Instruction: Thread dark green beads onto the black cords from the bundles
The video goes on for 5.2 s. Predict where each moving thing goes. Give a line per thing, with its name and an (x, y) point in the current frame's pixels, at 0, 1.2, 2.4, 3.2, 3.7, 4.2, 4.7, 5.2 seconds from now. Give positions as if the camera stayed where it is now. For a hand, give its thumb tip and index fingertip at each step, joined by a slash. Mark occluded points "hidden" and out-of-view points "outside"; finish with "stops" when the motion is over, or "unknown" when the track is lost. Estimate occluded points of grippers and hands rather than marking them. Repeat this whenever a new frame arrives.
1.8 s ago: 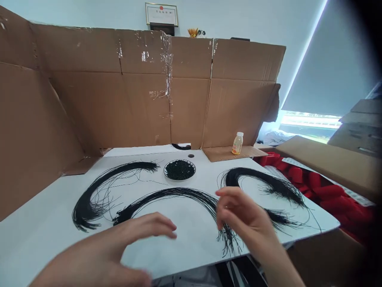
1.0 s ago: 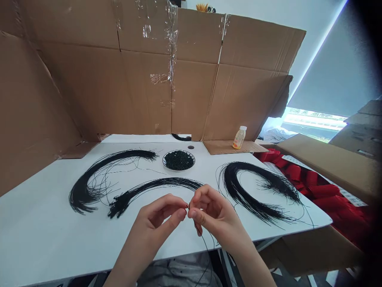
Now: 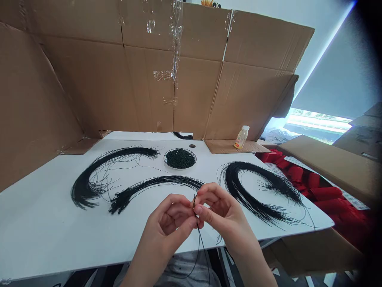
thin black cord: (199, 233) (195, 228) (187, 231) (211, 248) (215, 237) (219, 227) (222, 219) (211, 217)
left hand: (198, 213)/(192, 209) (185, 200)/(186, 208) (183, 209)/(186, 218) (189, 210)/(193, 208) (181, 160)/(179, 156) (181, 156)/(180, 154) (178, 212)/(180, 217) (170, 215)/(176, 213)
right hand: (193, 207)/(198, 198) (189, 202)/(195, 200) (188, 208)/(188, 219) (215, 212)/(216, 227) unknown

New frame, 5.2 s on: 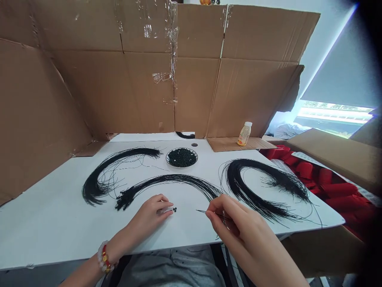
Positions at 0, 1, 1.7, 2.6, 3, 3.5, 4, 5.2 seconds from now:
thin black cord: (204, 211) hidden (197, 189) (193, 204) (195, 204) (195, 204) (194, 206) (194, 203)
dark green bead: hidden hidden (190, 187) (187, 197) (188, 199) (188, 199) (187, 199) (191, 198)
left hand: (171, 211)/(177, 209) (181, 160)/(180, 156) (189, 185)/(191, 188) (185, 194)/(187, 197) (187, 195)/(187, 198) (189, 196)/(188, 198) (188, 197)/(187, 197) (189, 194)/(189, 195)
right hand: (210, 212)/(212, 223) (220, 201)/(222, 214) (198, 187)/(198, 195) (196, 211)/(198, 216) (197, 212)/(201, 217) (198, 211)/(202, 218) (196, 213)/(199, 220) (197, 206)/(201, 219)

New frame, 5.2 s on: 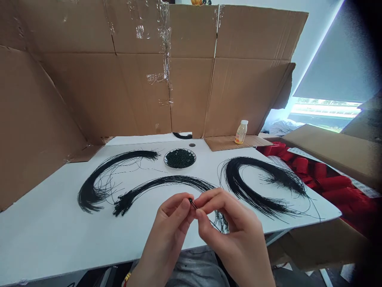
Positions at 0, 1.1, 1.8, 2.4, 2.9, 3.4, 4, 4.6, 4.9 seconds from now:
thin black cord: (194, 206) (200, 213) (224, 193) (194, 197) (185, 211) (187, 217) (186, 218) (185, 219) (184, 222)
dark green bead: (190, 201) (198, 213) (221, 191) (198, 197) (190, 213) (190, 219) (189, 219) (188, 222) (186, 225)
dark green bead: (172, 212) (172, 212) (172, 212) (179, 202) (177, 209) (181, 214) (182, 217) stops
left hand: (188, 198)/(188, 198) (197, 212)/(196, 215) (172, 214)/(177, 212) (180, 202)/(182, 206) (180, 208)/(177, 208) (187, 214)/(178, 213) (184, 218)/(180, 216) (182, 216)/(179, 212) (181, 219)/(178, 211)
right hand: (197, 210)/(202, 222) (202, 213)/(202, 224) (224, 192)/(230, 205) (197, 197)/(203, 206) (187, 216)/(199, 224) (193, 225)/(203, 231) (191, 226)/(200, 232) (190, 230)/(200, 235) (189, 233)/(199, 240)

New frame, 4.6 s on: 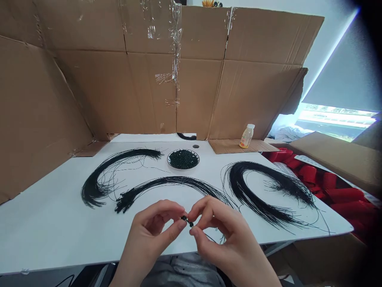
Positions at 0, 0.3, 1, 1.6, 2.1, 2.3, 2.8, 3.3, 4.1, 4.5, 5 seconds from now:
thin black cord: (189, 222) (187, 224) (189, 225) (187, 226) (189, 225) (189, 221) (200, 223) (189, 221) (188, 223) (188, 222) (196, 221)
dark green bead: (192, 225) (190, 228) (188, 225) (186, 225) (188, 225) (191, 221) hidden hidden (206, 230) hidden hidden
left hand: (185, 218)/(183, 213) (185, 221)/(182, 213) (189, 223)/(184, 219) (187, 225)/(185, 228) (188, 224)/(185, 225) (185, 221)/(184, 224) (188, 221)/(185, 228) (181, 212)/(174, 200) (186, 217)/(179, 204) stops
right hand: (194, 233)/(205, 239) (193, 237)/(204, 245) (189, 228)/(196, 237) (182, 233)/(190, 224) (181, 232)/(189, 222) (184, 223)/(186, 221) (191, 225)/(193, 229) (189, 219)/(197, 229) (186, 225)/(199, 235) (188, 225)/(200, 234) (186, 222)/(193, 232)

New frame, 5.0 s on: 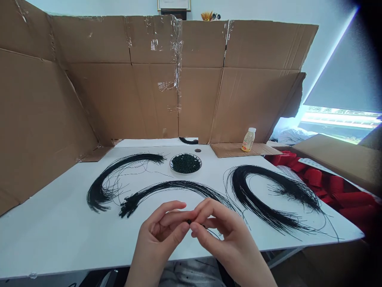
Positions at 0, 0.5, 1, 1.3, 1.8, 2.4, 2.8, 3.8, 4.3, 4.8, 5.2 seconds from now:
thin black cord: (200, 225) (220, 200) (198, 205) (193, 213) (193, 216) (192, 217) (192, 217) (191, 218) (191, 221) (201, 217) (199, 218)
dark green bead: hidden (181, 218) (187, 211) (189, 212) (189, 214) (188, 214) (188, 213) (187, 217) (187, 218) (192, 217) (205, 221)
left hand: (191, 219)/(184, 207) (179, 220)/(185, 221) (187, 209)/(189, 215) (188, 205)/(189, 212) (190, 208)/(190, 212) (190, 208)/(189, 212) (190, 210)/(188, 213) (189, 214)/(185, 215) (187, 216)/(185, 218) (190, 217)/(190, 220) (189, 215)/(190, 219)
right hand: (190, 225)/(197, 235) (221, 198)/(225, 209) (201, 204)/(207, 214) (192, 212)/(200, 223) (193, 216)/(204, 228) (195, 224)/(206, 234) (195, 225)/(203, 235) (193, 224)/(203, 234) (191, 223)/(202, 234) (190, 219)/(192, 222) (195, 219)/(197, 225)

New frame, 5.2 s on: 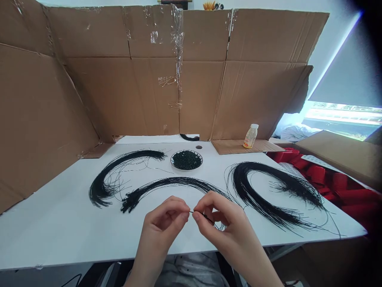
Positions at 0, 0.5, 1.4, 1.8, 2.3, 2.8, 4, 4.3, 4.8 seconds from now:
thin black cord: (199, 214) (215, 201) (202, 206) (205, 211) (204, 212) (204, 214) (203, 210) (199, 211) (197, 216)
dark green bead: (213, 222) hidden hidden hidden hidden (215, 220) hidden hidden (195, 216)
dark green bead: (209, 219) hidden hidden hidden hidden (212, 218) hidden hidden (192, 213)
dark green bead: (205, 216) hidden hidden hidden hidden (209, 216) hidden hidden (187, 210)
dark green bead: hidden (184, 208) (189, 202) (191, 208) (193, 208) (193, 211) (195, 207) (190, 208) (183, 209)
left hand: (189, 210)/(190, 214) (184, 206)/(189, 206) (189, 200)/(190, 200) (197, 207)/(192, 209) (198, 207)/(194, 209) (199, 209)/(195, 210) (192, 208)/(197, 211) (191, 209)/(192, 217) (180, 202)/(179, 215)
right hand: (195, 214)/(197, 220) (206, 200)/(209, 207) (194, 201)/(198, 211) (195, 208)/(200, 216) (195, 211)/(199, 217) (195, 214)/(200, 220) (195, 209)/(198, 219) (192, 209)/(194, 217) (191, 221)/(191, 218)

